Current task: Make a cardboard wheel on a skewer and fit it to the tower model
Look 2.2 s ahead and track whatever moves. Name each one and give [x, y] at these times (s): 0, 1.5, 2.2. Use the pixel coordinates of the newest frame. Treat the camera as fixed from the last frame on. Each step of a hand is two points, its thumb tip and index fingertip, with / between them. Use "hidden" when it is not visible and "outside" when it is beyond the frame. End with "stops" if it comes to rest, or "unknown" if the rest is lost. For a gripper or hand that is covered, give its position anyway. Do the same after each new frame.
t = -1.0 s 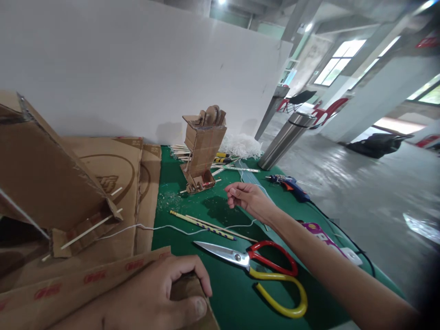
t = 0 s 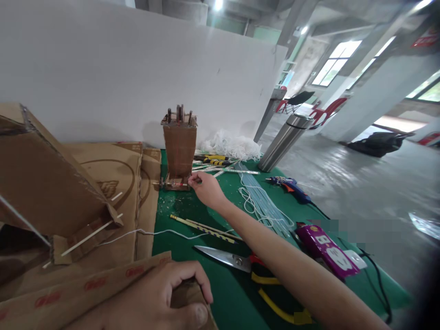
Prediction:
square cardboard piece: [188, 296] [197, 276] [200, 240]
left hand: [205, 309]/[207, 304] [194, 242]/[192, 245] [204, 265]/[202, 248]
right hand: [187, 179]/[189, 180] [217, 236]/[221, 250] [216, 249]/[219, 259]

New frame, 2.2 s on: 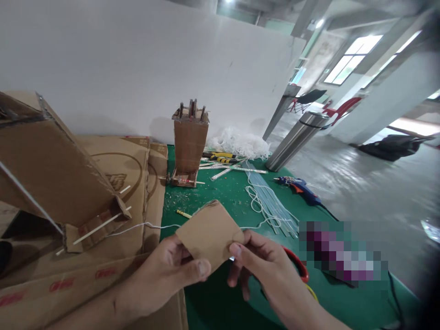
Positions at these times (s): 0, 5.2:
red and yellow scissors: [297, 266] [263, 285]
left hand: [217, 260]/[211, 243] [210, 245]/[205, 243]
right hand: [227, 246]/[227, 256] [266, 324]/[264, 304]

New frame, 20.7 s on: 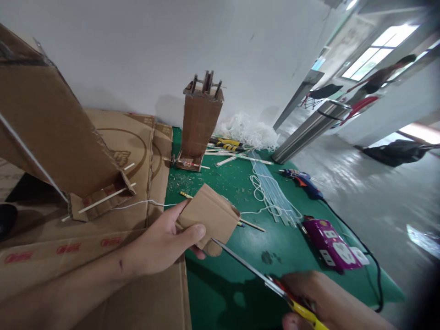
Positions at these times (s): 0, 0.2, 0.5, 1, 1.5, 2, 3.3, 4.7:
red and yellow scissors: [275, 288] [275, 284] [277, 286] [273, 263] [257, 231] [257, 229] [244, 206] [241, 217]
square cardboard piece: [210, 218] [208, 218] [208, 218] [202, 198] [196, 191] [202, 188] hidden hidden
small cardboard wheel: hidden hidden hidden [207, 280] [207, 280] [207, 280] [218, 189] [219, 180]
left hand: [212, 227]/[207, 210] [212, 225]/[209, 210] [212, 225]/[211, 211] [207, 208]/[202, 200] [203, 209]/[198, 186] [216, 306]/[215, 274] [226, 186]/[223, 177] [231, 181]/[213, 179]
right hand: [277, 314]/[291, 310] [278, 313]/[290, 307] [277, 316]/[285, 308] [268, 282]/[290, 286] [255, 238]/[272, 246] [252, 237]/[267, 239] [256, 226]/[226, 231] [252, 239]/[231, 238]

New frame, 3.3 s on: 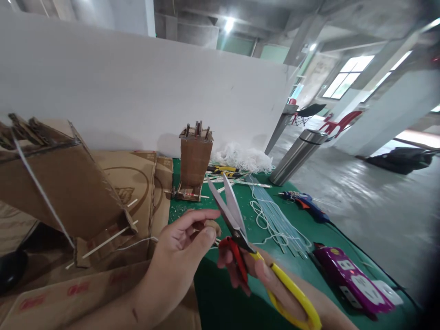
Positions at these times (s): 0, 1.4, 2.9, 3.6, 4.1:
red and yellow scissors: [242, 243] [241, 255] [242, 256] [245, 261] [244, 260]
left hand: [220, 225]/[218, 215] [224, 221]/[208, 219] [219, 227]/[212, 228] [227, 229]/[213, 230] [221, 228]/[209, 228]
right hand: [254, 266]/[228, 271] [251, 281]/[235, 279] [232, 281]/[241, 266] [248, 284]/[248, 274] [246, 283]/[250, 274]

